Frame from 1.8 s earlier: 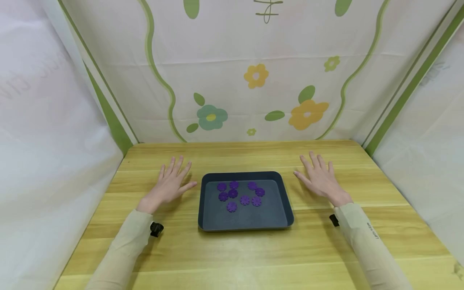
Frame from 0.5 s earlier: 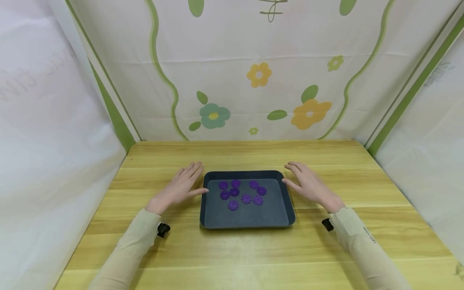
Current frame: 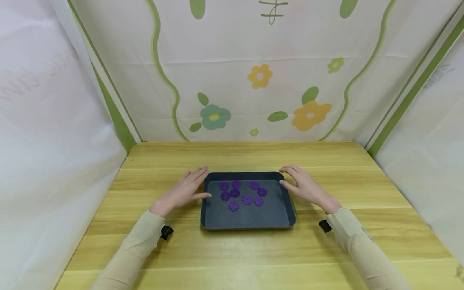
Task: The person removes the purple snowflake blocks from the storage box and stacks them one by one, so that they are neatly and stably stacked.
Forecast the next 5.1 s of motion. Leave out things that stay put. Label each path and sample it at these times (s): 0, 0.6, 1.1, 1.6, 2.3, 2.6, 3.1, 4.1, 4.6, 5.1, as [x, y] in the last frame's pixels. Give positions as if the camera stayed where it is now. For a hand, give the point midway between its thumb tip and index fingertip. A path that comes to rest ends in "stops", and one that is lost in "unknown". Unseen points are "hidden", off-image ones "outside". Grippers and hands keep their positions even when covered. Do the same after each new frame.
right hand: [280, 178] [274, 179] [269, 182] [265, 187] [263, 192] [263, 193] [263, 193] [263, 193] [263, 194] [266, 190]

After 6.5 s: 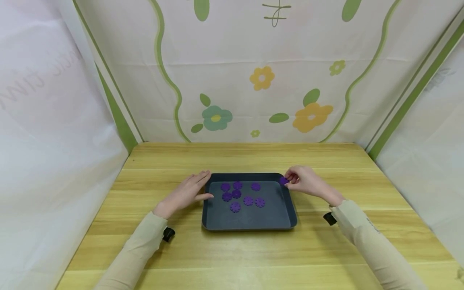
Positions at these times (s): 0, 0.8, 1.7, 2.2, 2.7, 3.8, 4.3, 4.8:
dark purple snowflake block: [283, 181] [295, 185] [303, 188] [304, 190] stops
right hand: [287, 184] [299, 188] [306, 192] [307, 192] [308, 193] [308, 191] [303, 188] [294, 187]

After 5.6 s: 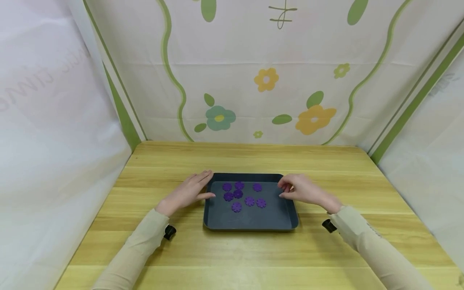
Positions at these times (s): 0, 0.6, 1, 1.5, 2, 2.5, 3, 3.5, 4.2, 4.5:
purple snowflake block: [262, 203] [262, 203] [262, 203] [262, 203] [262, 203] [261, 203] [261, 203] [261, 203] [267, 195] [273, 191]
right hand: [281, 194] [272, 199] [267, 202] [264, 204] [262, 204] [262, 204] [262, 204] [262, 204] [268, 196] [275, 193]

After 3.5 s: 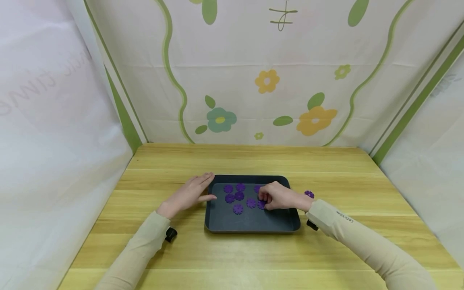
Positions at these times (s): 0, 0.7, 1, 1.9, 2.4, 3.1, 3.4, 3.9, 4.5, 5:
purple snowflake block: [262, 205] [268, 197] [274, 193] [289, 189] [299, 190] [306, 190] [308, 191] stops
right hand: [263, 206] [270, 198] [276, 195] [292, 191] [302, 193] [309, 194] stops

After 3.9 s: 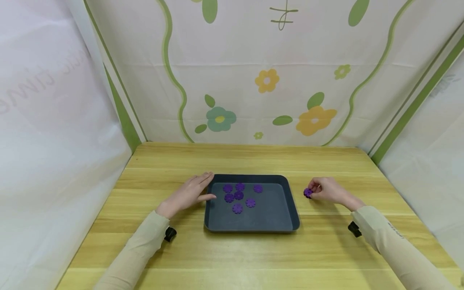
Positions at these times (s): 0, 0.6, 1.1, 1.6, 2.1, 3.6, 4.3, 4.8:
right hand: [311, 195] [311, 196] [311, 196] [310, 196] [311, 196] [294, 187] [278, 186] [268, 187]

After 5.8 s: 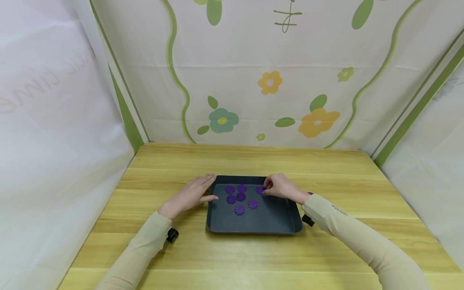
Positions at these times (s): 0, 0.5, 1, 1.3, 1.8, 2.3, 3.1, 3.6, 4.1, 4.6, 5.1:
purple snowflake block: [260, 190] [260, 190] [260, 190] [260, 190] [260, 190] [260, 191] [268, 185] [276, 184] [282, 183] [290, 183] [299, 186]
right hand: [264, 192] [263, 192] [261, 193] [261, 193] [261, 192] [261, 193] [271, 187] [278, 185] [285, 185] [294, 186] [302, 189]

